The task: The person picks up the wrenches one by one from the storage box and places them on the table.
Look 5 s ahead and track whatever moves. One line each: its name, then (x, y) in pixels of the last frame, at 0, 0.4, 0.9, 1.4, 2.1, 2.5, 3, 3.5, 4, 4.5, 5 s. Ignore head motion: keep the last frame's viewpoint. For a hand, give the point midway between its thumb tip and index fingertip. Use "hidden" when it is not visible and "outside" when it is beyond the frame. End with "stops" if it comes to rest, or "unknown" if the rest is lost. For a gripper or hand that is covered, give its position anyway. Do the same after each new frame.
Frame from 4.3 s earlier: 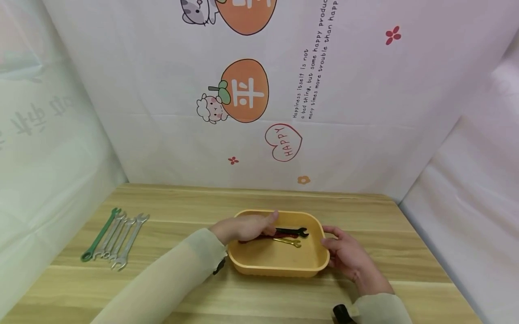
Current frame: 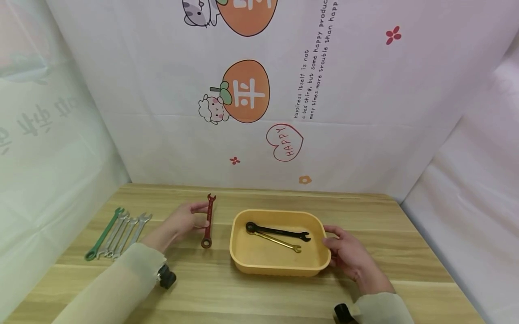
red wrench: (209, 221) (200, 233) (198, 234) (195, 235) (162, 242) (149, 243) (144, 242) stops
gold wrench: (278, 241) (278, 241) (278, 241) (278, 241) (278, 241) (278, 241) (278, 241) (278, 241) (278, 241) (277, 245) (271, 255)
left hand: (214, 213) (206, 225) (201, 229) (203, 227) (170, 230) (155, 223) (153, 216) (215, 203) (271, 228) (280, 239) (279, 240)

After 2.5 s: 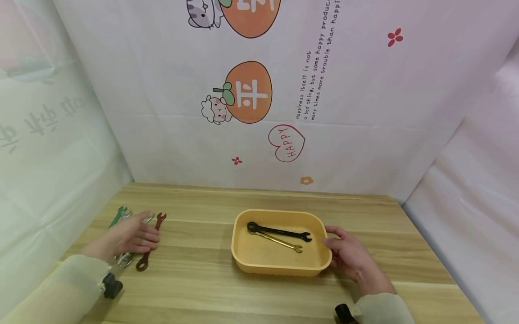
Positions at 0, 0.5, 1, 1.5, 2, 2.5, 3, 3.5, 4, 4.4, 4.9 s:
gold wrench: (280, 241) (280, 241) (280, 241) (280, 241) (278, 245) (273, 254) stops
left hand: (157, 222) (156, 215) (217, 203) (272, 228) (282, 239) (281, 240) (283, 221) (288, 232) (283, 236) (280, 230) (280, 223)

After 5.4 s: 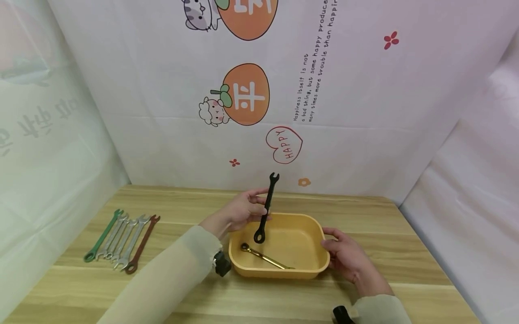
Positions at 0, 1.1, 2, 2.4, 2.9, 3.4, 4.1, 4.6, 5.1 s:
black wrench: (267, 208) (204, 225) (164, 245) (158, 245) stops
gold wrench: (267, 258) (267, 258) (267, 258) (267, 258) (267, 258) (267, 258) (269, 260) (274, 257) (269, 248)
left hand: (274, 201) (211, 215) (170, 235) (163, 237) (168, 242) unknown

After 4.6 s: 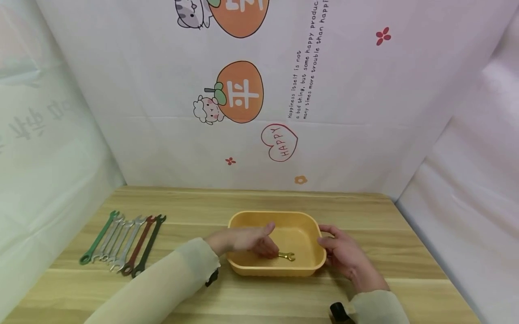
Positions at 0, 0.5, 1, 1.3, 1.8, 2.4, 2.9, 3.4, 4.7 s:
gold wrench: (269, 254) (264, 245) (266, 245) (266, 243) (266, 237) (261, 228) (233, 218) (188, 231) (167, 242)
left hand: (281, 239) (279, 226) (279, 242) (277, 240) (275, 236) (272, 214) (240, 202) (195, 214) (173, 226)

